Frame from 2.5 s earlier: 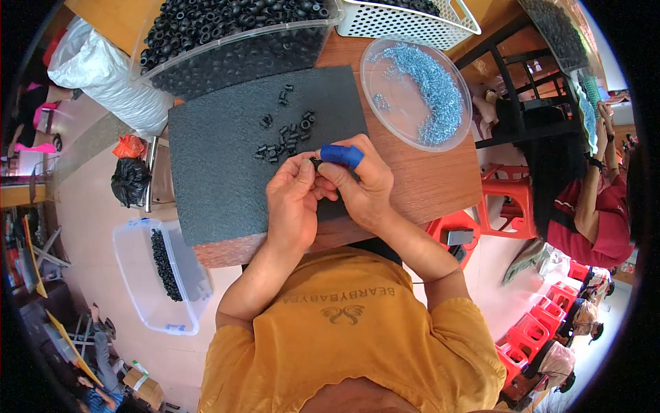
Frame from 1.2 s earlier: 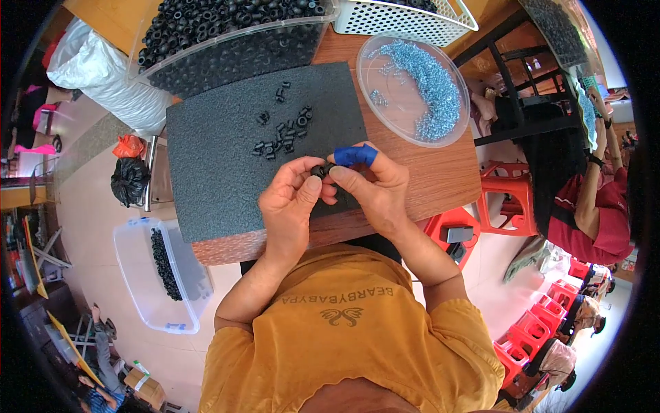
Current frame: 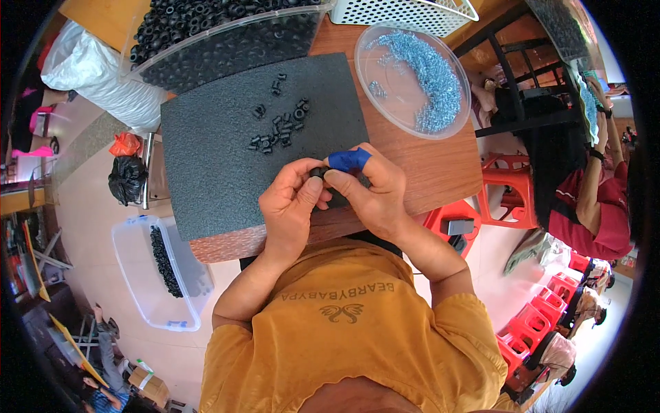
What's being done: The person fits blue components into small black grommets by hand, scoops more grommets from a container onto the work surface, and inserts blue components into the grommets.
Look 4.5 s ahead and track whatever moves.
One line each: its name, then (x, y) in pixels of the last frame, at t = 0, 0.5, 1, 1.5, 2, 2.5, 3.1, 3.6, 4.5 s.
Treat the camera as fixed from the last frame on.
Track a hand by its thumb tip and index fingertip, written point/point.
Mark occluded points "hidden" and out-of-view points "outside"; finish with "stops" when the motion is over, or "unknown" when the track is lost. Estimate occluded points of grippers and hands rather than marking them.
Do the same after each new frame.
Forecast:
black round grommet: (318, 173) (320, 174) (321, 176) (328, 176) (331, 177) (329, 180) stops
left hand: (319, 178)/(321, 162) (321, 178)/(324, 163) (320, 180)/(324, 166) (320, 175)/(329, 170) (323, 173)/(328, 176) (320, 169)/(325, 172) (322, 175)/(333, 183) stops
right hand: (335, 175)/(337, 168) (335, 173)/(342, 165) (338, 177)/(344, 175) (341, 176)/(353, 175) (339, 189)/(352, 180) (325, 192)/(341, 185) (328, 193)/(346, 186) (337, 205)/(345, 192) (332, 195)/(348, 192)

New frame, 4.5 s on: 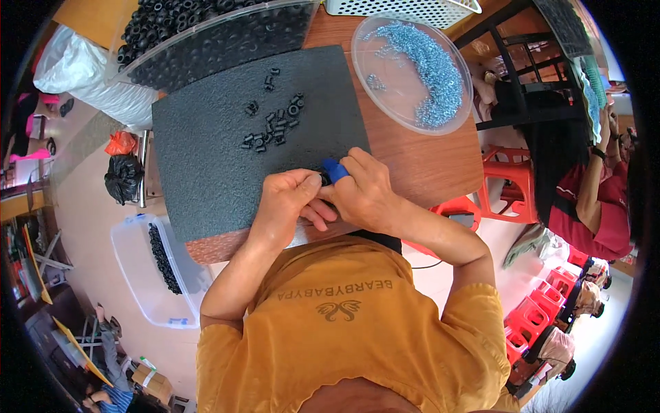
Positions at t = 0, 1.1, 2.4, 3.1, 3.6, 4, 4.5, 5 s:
black round grommet: (324, 179) (314, 170) (231, 192) (293, 160) (307, 169) (308, 173) stops
small black insert: hidden (212, 149) (225, 141) (275, 153) (318, 165) stops
left hand: (316, 175)/(328, 184) (318, 173)/(318, 162) (226, 195)/(235, 179) (290, 163)/(295, 149) (307, 175)/(307, 156) (308, 178)/(309, 160) (311, 180)/(312, 165) (311, 179)/(312, 166)
right hand: (329, 193)/(345, 190) (327, 180)/(335, 176) (237, 147)/(239, 138) (308, 179)/(313, 168) (331, 168)/(331, 154) (330, 167)/(329, 155) stops

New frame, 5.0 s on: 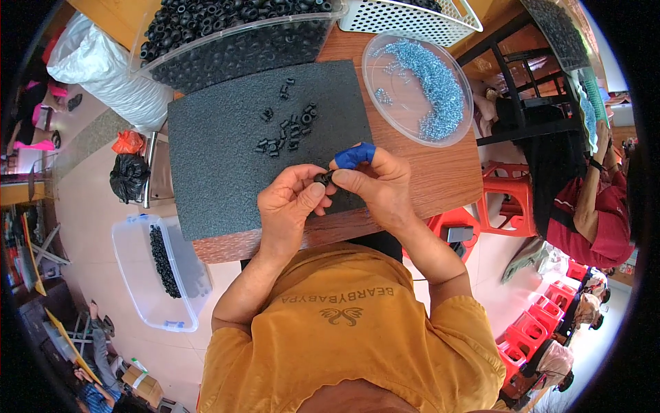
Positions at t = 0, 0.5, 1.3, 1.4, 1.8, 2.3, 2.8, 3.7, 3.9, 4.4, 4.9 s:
black round grommet: (322, 180) (320, 181) (326, 179) (326, 179) (326, 179) (326, 179) (326, 180) (353, 131) hidden hidden hidden
black round grommet: (306, 119) (306, 119) (306, 119) (306, 119) (306, 119) (306, 119) (306, 119) (306, 119) (306, 119) (306, 119) (304, 132)
left hand: (321, 183)/(323, 171) (321, 186)/(321, 171) (325, 183)/(326, 172) (325, 183)/(326, 172) (322, 180)/(324, 178) (320, 174)/(321, 174) (316, 176)/(329, 188) (296, 164)/(304, 166) (267, 95)/(272, 83) (280, 114)/(290, 103) (311, 123)/(313, 117)
right hand: (339, 174)/(340, 166) (335, 179)/(338, 170) (337, 183)/(340, 173) (338, 184)/(339, 173) (335, 190)/(335, 175) (327, 195)/(331, 173) (331, 192)/(348, 188) (347, 147)/(367, 145) (397, 10)/(413, 12) (398, 24)/(412, 26) (412, 104)/(424, 105)

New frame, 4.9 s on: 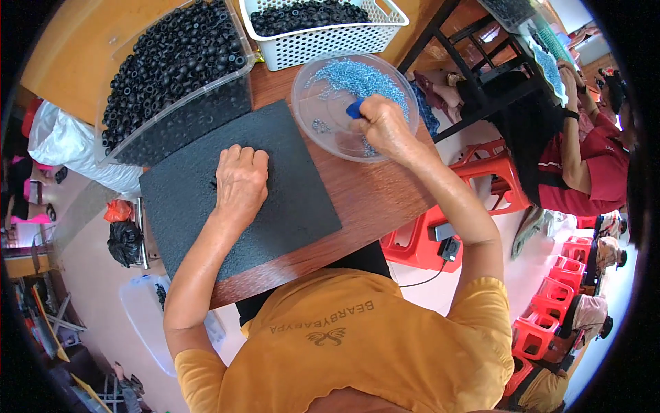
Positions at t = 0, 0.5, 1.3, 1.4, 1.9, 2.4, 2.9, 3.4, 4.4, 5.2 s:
black round grommet: (252, 182) (251, 198) (276, 221) (278, 219) (275, 216) (267, 219) (265, 219) (266, 217) (267, 218) (265, 226)
small blue spring: hidden hidden hidden hidden (301, 165) (289, 182) (287, 181) (281, 176) hidden hidden
small blue spring: hidden hidden hidden hidden (298, 162) (278, 170) (273, 148) stops
left hand: (262, 170)/(260, 165) (245, 198)/(245, 187) (270, 220)/(272, 210) (271, 220)/(273, 209) (267, 215)/(271, 205) (263, 221)/(263, 208) (258, 219)/(261, 206) (257, 220)/(263, 206) (268, 221)/(268, 208) (261, 228)/(264, 217)
right hand: (353, 123)/(365, 120) (345, 130)/(353, 124) (341, 127)/(355, 125) (343, 125)/(357, 127) (307, 165)/(315, 166) (300, 175)/(309, 169) (306, 184)/(303, 178) (295, 178)/(298, 176) (276, 217)/(287, 224) (269, 162)/(275, 160)

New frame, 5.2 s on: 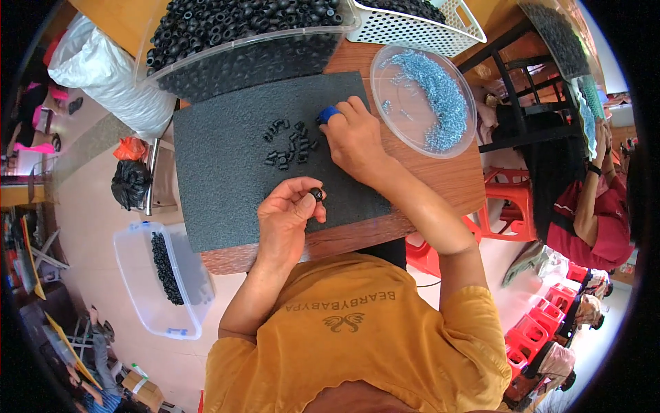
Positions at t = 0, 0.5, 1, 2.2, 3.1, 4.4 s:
black round grommet: (317, 194) (315, 192) (316, 189) (318, 188) (329, 192) (337, 193)
small black insert: (319, 122) (344, 140) (340, 163) (329, 187) (337, 192) hidden
left hand: (312, 195)/(315, 184) (312, 192)/(315, 181) (312, 189)/(318, 179) (326, 195)/(315, 179) (329, 196)/(330, 182) (333, 193)/(338, 189)
right hand: (328, 129)/(338, 129) (357, 145)/(365, 144) (346, 172)/(349, 162) (332, 199)/(339, 189) (348, 195)/(351, 186) (345, 193)/(353, 187)

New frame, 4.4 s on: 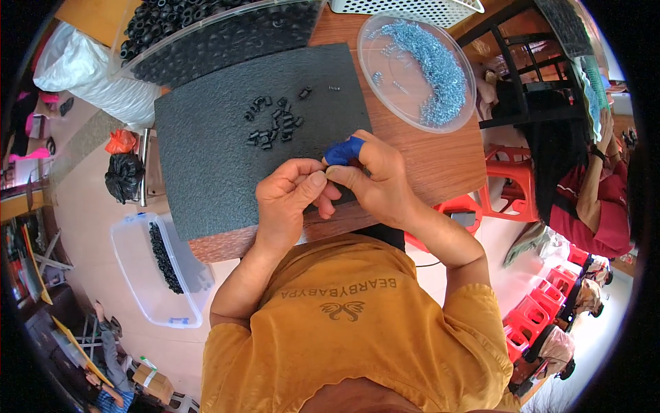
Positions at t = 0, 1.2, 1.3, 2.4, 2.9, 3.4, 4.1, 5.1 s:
black round grommet: (324, 172) (328, 175) (327, 175) (376, 92) hidden hidden hidden hidden
left hand: (320, 173)/(325, 168) (317, 173)/(331, 172) (318, 173)/(331, 173) (314, 175)/(325, 174) (306, 179)/(311, 170) (300, 114)/(296, 75) (314, 166)/(311, 121) (326, 217)/(331, 164)
right hand: (333, 172)/(341, 166) (334, 185)/(344, 172) (333, 186)/(343, 173) (367, 105)/(397, 111) outside (335, 101)/(333, 92) (336, 137)/(330, 125) (318, 100)/(316, 88)

